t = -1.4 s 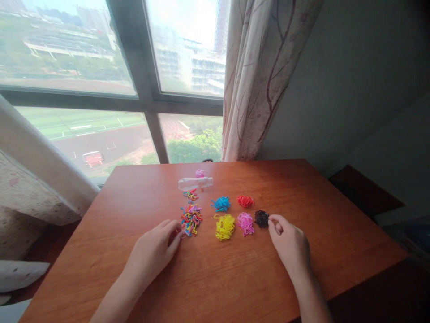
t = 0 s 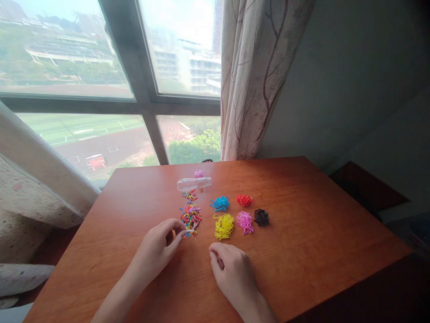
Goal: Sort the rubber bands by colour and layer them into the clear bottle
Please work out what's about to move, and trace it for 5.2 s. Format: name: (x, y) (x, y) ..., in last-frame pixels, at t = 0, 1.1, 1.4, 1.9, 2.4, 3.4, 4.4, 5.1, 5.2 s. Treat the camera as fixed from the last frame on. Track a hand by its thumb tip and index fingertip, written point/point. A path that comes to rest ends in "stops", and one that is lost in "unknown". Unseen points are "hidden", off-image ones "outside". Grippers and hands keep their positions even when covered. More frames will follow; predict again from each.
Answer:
pink rubber band: (187, 232) (242, 218) (242, 218) hidden hidden hidden hidden hidden hidden
pink rubber band: hidden hidden (190, 238) (190, 238) (187, 241) (246, 226) hidden hidden hidden
pink rubber band: hidden hidden hidden hidden hidden hidden (184, 235) (194, 233) (211, 234)
left hand: (185, 232)/(184, 237) (235, 223)/(238, 225) (238, 220)/(240, 221) (186, 227)/(188, 229) (176, 235)/(177, 240) (177, 237)/(180, 239) (178, 238)/(181, 242) (189, 233)/(190, 238) (203, 233)/(205, 239)
right hand: (216, 253)/(211, 260) (218, 256)/(213, 261) (218, 256)/(212, 260) (215, 256)/(209, 260) (197, 247)/(193, 244) (254, 225)/(254, 229) (211, 253)/(206, 258) (210, 256)/(206, 262) (211, 257)/(207, 263)

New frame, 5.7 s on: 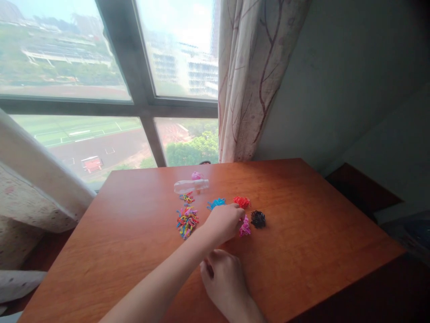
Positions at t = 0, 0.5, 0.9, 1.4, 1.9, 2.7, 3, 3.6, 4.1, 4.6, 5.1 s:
yellow rubber band: hidden hidden (193, 236) (188, 239) (224, 232) (220, 230) hidden hidden hidden hidden hidden
pink rubber band: hidden hidden hidden hidden hidden hidden hidden (183, 234) (239, 218) (238, 218) hidden
left hand: (240, 221)/(241, 224) (196, 219)/(199, 221) (173, 230)/(176, 232) (173, 233)/(177, 236) (173, 234)/(177, 236) (173, 234)/(177, 236) (175, 238)/(178, 241) (179, 238)/(183, 242) (231, 222)/(233, 226) (230, 216)/(232, 218) (175, 222)/(177, 224)
right hand: (210, 262)/(204, 266) (207, 258)/(202, 263) (200, 244)/(196, 243) (196, 246)/(191, 247) (225, 235)/(221, 236) (223, 234)/(218, 235) (205, 248)/(200, 253) (201, 258)/(195, 264) (202, 258)/(197, 265) (201, 258)/(196, 265) (201, 255)/(194, 256)

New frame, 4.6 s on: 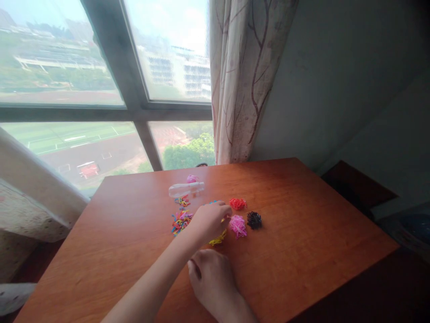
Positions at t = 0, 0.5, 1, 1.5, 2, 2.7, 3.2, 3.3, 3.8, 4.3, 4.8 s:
black rubber band: hidden hidden (190, 238) (227, 230) (262, 228) (256, 227) hidden hidden hidden hidden hidden
red rubber band: hidden hidden hidden hidden hidden hidden hidden hidden hidden (174, 225) (216, 212)
left hand: (226, 219)/(228, 221) (170, 226)/(172, 229) (169, 234)/(170, 238) (170, 234)/(170, 238) (169, 235)/(169, 239) (169, 234)/(170, 239) (172, 231)/(177, 223) (172, 232)/(177, 227) (171, 234)/(177, 232) (171, 232)/(175, 232) (209, 214)/(212, 217)
right hand: (197, 263)/(192, 270) (197, 259)/(190, 260) (195, 243)/(191, 244) (232, 234)/(230, 238) (266, 232)/(266, 235) (258, 233)/(256, 234) (205, 246)/(199, 249) (202, 248)/(195, 251) (201, 253)/(195, 257) (201, 253)/(194, 259) (200, 253)/(196, 261)

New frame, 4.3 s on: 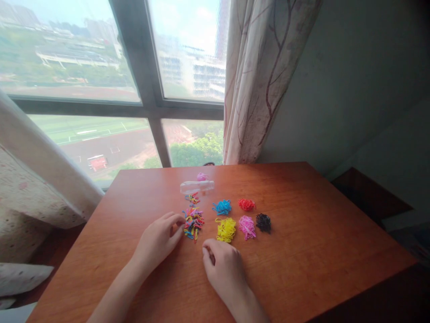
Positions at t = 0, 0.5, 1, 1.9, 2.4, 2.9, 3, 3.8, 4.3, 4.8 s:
red rubber band: (185, 221) (226, 210) (249, 199) (245, 197) hidden hidden hidden hidden hidden hidden
yellow rubber band: hidden hidden hidden hidden (196, 234) (196, 234) (196, 235) (211, 234) (227, 230) hidden
left hand: (182, 227)/(185, 228) (219, 212)/(222, 215) (242, 203)/(242, 206) (220, 201)/(221, 203) (182, 222)/(184, 223) (183, 235)/(185, 236) stops
right hand: (210, 250)/(204, 255) (209, 250)/(205, 257) (208, 251)/(205, 256) (208, 251)/(203, 256) (208, 251)/(203, 255) (201, 247)/(200, 247) (199, 244)/(199, 243) (217, 238)/(213, 240) (230, 236)/(226, 233) (205, 251)/(199, 251)

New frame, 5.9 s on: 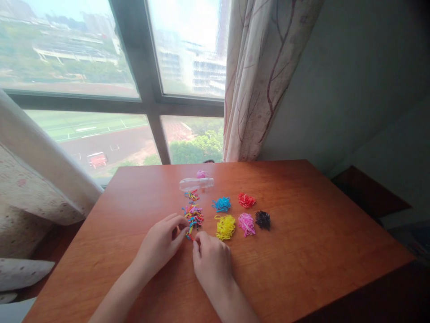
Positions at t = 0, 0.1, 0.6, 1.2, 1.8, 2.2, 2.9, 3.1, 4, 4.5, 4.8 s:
red rubber band: (193, 240) (192, 238) (192, 240) (194, 241) (225, 218) (247, 201) hidden hidden hidden hidden hidden
blue rubber band: (190, 223) (194, 220) (221, 200) hidden hidden hidden hidden hidden hidden hidden hidden
yellow rubber band: hidden hidden hidden hidden hidden hidden (185, 231) (185, 231) (204, 230) (224, 219) hidden
left hand: (186, 229)/(188, 232) (190, 225)/(191, 228) (216, 201)/(218, 204) (184, 211)/(185, 213) (180, 219)/(180, 220) (179, 219)/(181, 219) (177, 227)/(178, 232) (177, 230)/(179, 235) (197, 229)/(199, 233) (216, 221)/(221, 224) (197, 218)/(199, 221)
right hand: (200, 243)/(196, 244) (199, 244)/(195, 245) (201, 248)/(197, 249) (202, 244)/(197, 247) (231, 221)/(226, 223) (252, 202)/(251, 206) (207, 242)/(202, 247) (201, 248)/(196, 252) stops

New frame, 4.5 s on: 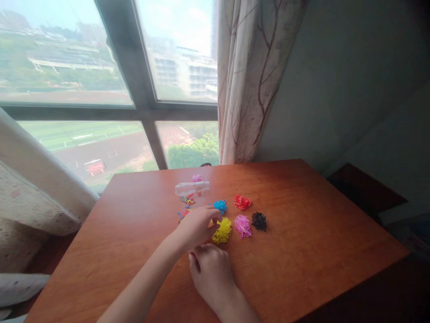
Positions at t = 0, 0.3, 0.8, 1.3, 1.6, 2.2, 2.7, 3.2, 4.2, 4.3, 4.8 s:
blue rubber band: (184, 243) (184, 243) (184, 242) (187, 240) (233, 209) (243, 201) (243, 202) (244, 201) (220, 200) (220, 201) hidden
left hand: (213, 225)/(218, 227) (193, 223)/(195, 226) (176, 233)/(178, 235) (176, 234)/(177, 239) stops
right hand: (196, 256)/(192, 258) (197, 256)/(192, 259) (187, 251)/(186, 248) (196, 242)/(192, 246) (238, 213)/(236, 217) (247, 203)/(247, 207) (248, 200)/(245, 198) (246, 201)/(245, 201) (224, 196)/(224, 199) (224, 198)/(225, 200) (222, 209)/(221, 214)

